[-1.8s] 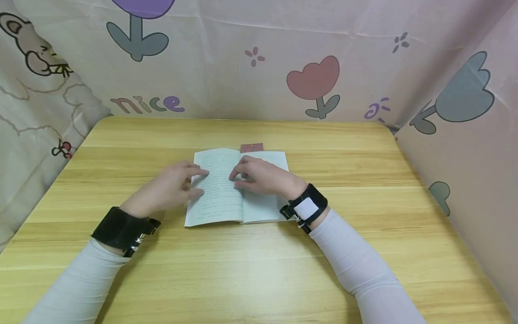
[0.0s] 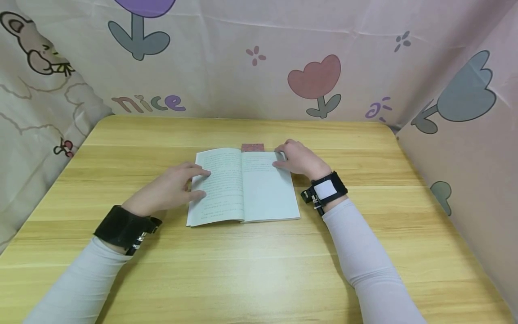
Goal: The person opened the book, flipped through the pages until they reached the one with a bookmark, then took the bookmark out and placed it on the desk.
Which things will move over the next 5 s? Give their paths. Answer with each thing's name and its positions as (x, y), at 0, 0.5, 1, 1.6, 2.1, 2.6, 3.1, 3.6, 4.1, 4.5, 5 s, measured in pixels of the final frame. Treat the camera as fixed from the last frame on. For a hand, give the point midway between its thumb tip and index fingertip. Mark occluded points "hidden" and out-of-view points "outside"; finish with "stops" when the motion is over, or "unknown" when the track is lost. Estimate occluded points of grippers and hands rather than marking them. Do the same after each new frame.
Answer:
left hand: (199, 186) (199, 186) (199, 186) (200, 186) (200, 186) (200, 186) (199, 186) (199, 185) (196, 185) (195, 183) (195, 175)
right hand: (269, 158) (270, 158) (272, 153) (274, 152) (270, 146) (251, 146) (240, 158) (235, 171) (229, 178) (227, 182) (225, 184)

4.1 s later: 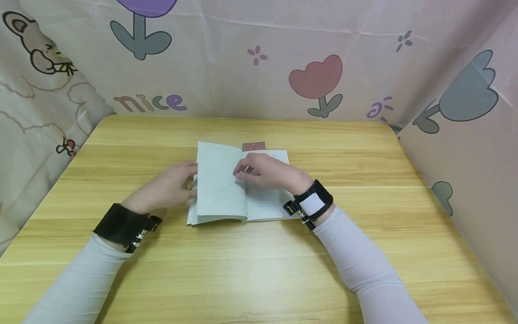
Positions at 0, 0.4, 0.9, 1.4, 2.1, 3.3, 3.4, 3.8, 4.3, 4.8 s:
left hand: (197, 185) (196, 182) (196, 175) (190, 162) (196, 172) (197, 184) stops
right hand: (230, 178) (228, 181) (226, 183) (226, 183) (226, 184) (249, 160) (255, 158) (266, 154) stops

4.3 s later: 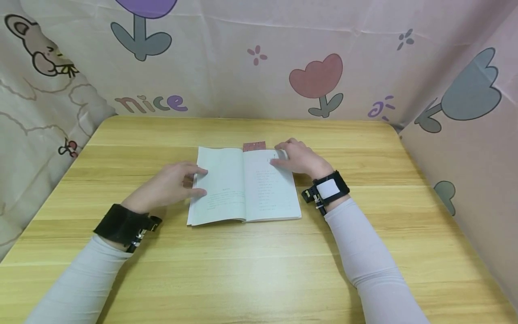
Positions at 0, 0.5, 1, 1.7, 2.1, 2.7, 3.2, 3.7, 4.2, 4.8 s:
left hand: (198, 184) (198, 184) (198, 184) (198, 184) (198, 184) (194, 178) (192, 169) (191, 175) stops
right hand: (268, 155) (269, 154) (268, 148) (251, 148) (238, 163) (230, 179) (227, 182) (225, 184) (227, 180) (259, 161)

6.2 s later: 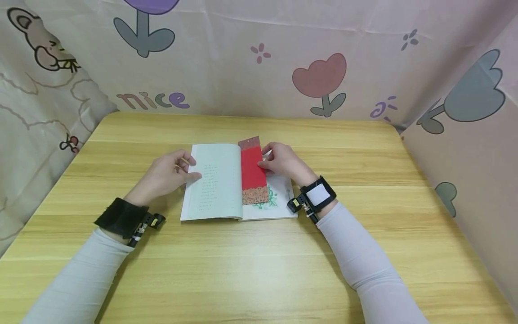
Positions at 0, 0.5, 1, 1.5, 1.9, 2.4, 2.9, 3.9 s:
red bookmark: (253, 170) (249, 171) (256, 165) (275, 158) (292, 156) (305, 161) (311, 167) (313, 169)
right hand: (255, 160) (256, 158) (267, 152) (286, 145) (302, 144) (314, 150) (319, 157) (319, 161)

